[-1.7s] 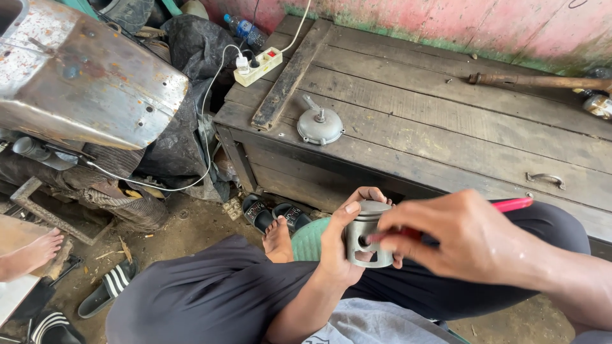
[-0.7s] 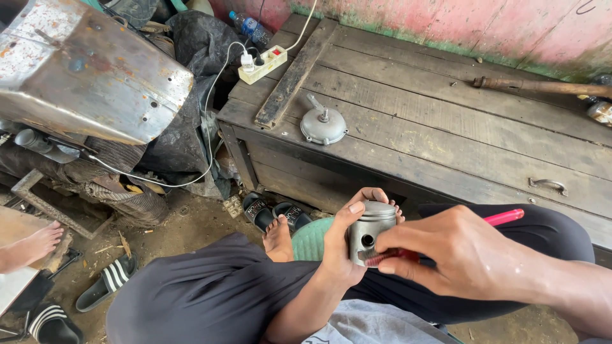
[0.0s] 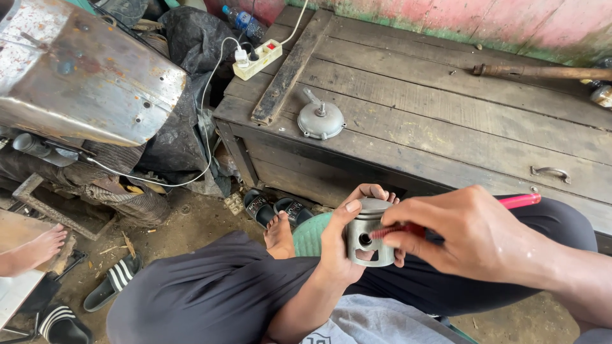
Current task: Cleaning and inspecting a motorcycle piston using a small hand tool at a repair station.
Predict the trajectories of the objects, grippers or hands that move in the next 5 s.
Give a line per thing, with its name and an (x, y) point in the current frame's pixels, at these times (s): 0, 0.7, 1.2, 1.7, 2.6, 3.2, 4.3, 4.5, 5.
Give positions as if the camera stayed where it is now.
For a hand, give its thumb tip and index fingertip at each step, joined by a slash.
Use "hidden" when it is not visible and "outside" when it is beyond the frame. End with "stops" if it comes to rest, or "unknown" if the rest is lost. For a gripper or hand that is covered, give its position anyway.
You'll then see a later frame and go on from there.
small red-handled brush: (415, 229) (410, 245) (414, 241) (415, 237) (418, 237) (420, 227) (420, 219) (416, 237) (415, 238)
right hand: (393, 244)/(390, 228) (391, 260)/(384, 244) (393, 254)/(384, 240) (391, 250)/(387, 236) (396, 254)/(389, 239) (397, 242)/(394, 227) (399, 233)/(394, 216) (392, 251)/(383, 240) (391, 253)/(386, 240)

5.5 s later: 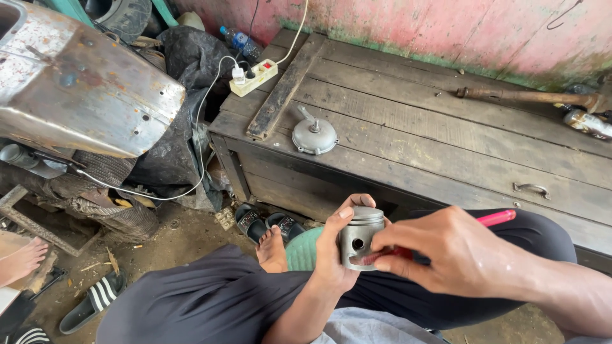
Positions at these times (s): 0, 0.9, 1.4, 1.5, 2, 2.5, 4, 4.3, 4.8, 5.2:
small red-handled brush: (404, 252) (408, 235) (407, 243) (405, 253) (408, 242) (407, 241) (406, 246) (406, 239) (406, 240) (402, 259)
right hand: (383, 269)/(377, 254) (391, 251)/(384, 233) (389, 263)/(381, 246) (386, 267)/(380, 249) (388, 260)/(381, 243) (390, 261)/(384, 245) (388, 265)/(380, 246) (389, 256)/(379, 239) (388, 254)/(381, 240) (383, 277)/(376, 262)

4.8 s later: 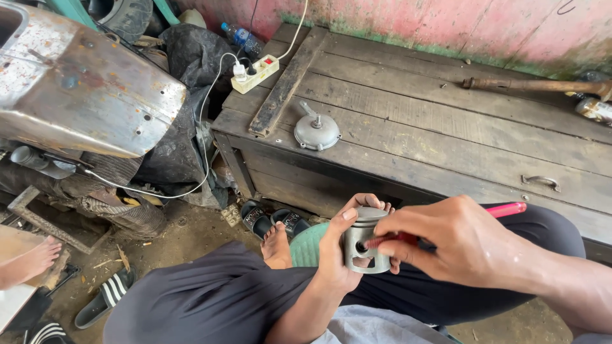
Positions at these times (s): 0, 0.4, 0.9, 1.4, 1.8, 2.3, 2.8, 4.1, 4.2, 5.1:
silver motorcycle piston: (365, 240) (363, 238) (367, 247) (374, 251) (366, 252) (363, 244) (363, 243) (367, 250) stops
small red-handled brush: (408, 238) (403, 258) (411, 254) (431, 267) (417, 270) (408, 270) (414, 238) (419, 273) (426, 262) (423, 273)
left hand: (351, 211)/(377, 204) (348, 212)/(372, 207) (355, 220)/(378, 215) (362, 223)/(387, 220) (352, 225)/(372, 221) (349, 218)/(368, 211) (350, 215)/(372, 208) (350, 226)/(377, 215) stops
right hand: (390, 252)/(383, 238) (384, 275)/(377, 260) (393, 270)/(383, 256) (396, 279)/(392, 268) (384, 289)/(379, 278) (385, 290)/(375, 278) (399, 253)/(390, 243) (397, 288)/(389, 273) (399, 275)/(396, 261) (399, 287)/(394, 273)

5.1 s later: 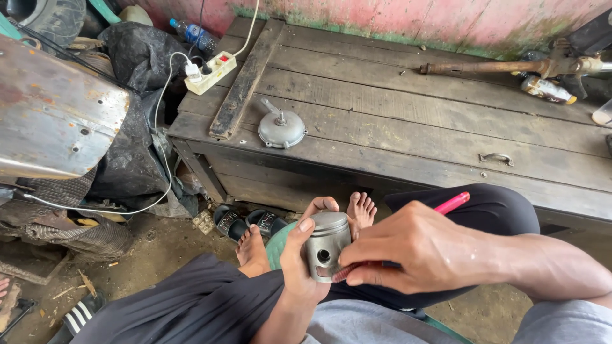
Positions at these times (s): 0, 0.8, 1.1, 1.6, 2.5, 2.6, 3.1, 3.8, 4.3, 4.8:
small red-handled brush: (377, 264) (377, 248) (374, 240) (375, 240) (382, 255) (382, 243) (381, 240) (382, 248) stops
left hand: (307, 222)/(335, 208) (305, 221)/(333, 205) (305, 222)/(333, 211) (308, 224)/(335, 211) (317, 225)/(345, 212) stops
right hand: (354, 281)/(349, 268) (354, 262)/(348, 251) (353, 255)/(350, 239) (354, 252)/(353, 237) (361, 268)/(357, 258) (357, 255)/(356, 244) (361, 257)/(358, 243) (359, 266)/(356, 254) (360, 263)/(357, 248) (357, 258)/(355, 246)

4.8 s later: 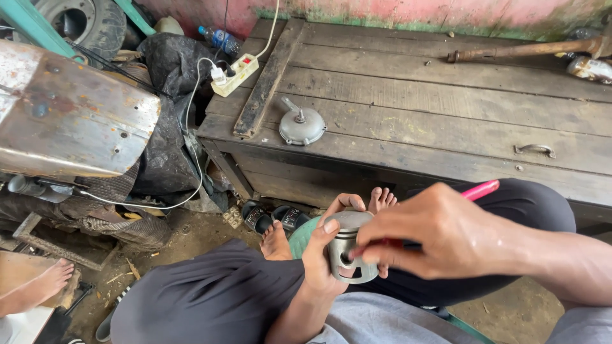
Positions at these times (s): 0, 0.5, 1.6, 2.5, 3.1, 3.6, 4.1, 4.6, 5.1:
small red-handled brush: (394, 243) (393, 251) (397, 248) (393, 252) (379, 244) (373, 277) (385, 231) (380, 268) (381, 276)
left hand: (335, 223)/(363, 208) (334, 223)/(362, 207) (336, 228)/(363, 210) (331, 233)/(358, 217) (320, 225)/(347, 207) (323, 227)/(348, 213) (326, 227)/(353, 215) (322, 229)/(348, 212) (324, 230)/(349, 213)
right hand: (371, 253)/(369, 242) (373, 263)/(362, 259) (374, 262)/(373, 249) (370, 266)/(365, 251) (360, 261)/(354, 250) (356, 295)/(346, 282) (368, 248)/(360, 234) (363, 289)/(356, 273) (363, 295)/(352, 282)

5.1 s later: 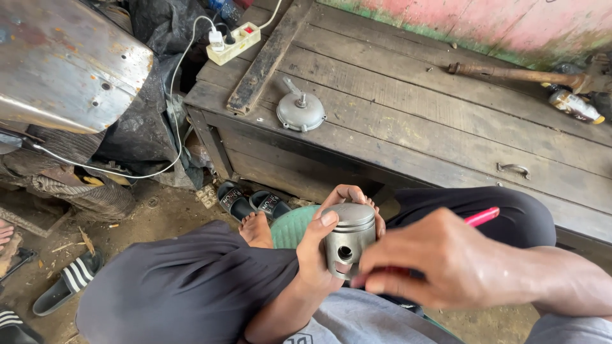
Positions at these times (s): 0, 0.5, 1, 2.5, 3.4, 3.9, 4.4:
small red-handled brush: (396, 271) (402, 248) (407, 233) (405, 230) (420, 208) (412, 224) (401, 232)
left hand: (333, 216)/(359, 201) (331, 216)/(359, 202) (330, 209)/(359, 194) (340, 224)/(359, 197) (327, 225)/(344, 197) (342, 235)/(354, 198) (351, 228)/(359, 194)
right hand: (373, 288)/(366, 274) (379, 268)/(374, 255) (382, 252)/(376, 237) (387, 251)/(383, 232) (404, 230)/(397, 208) (396, 247)/(391, 227) (379, 256)/(378, 232)

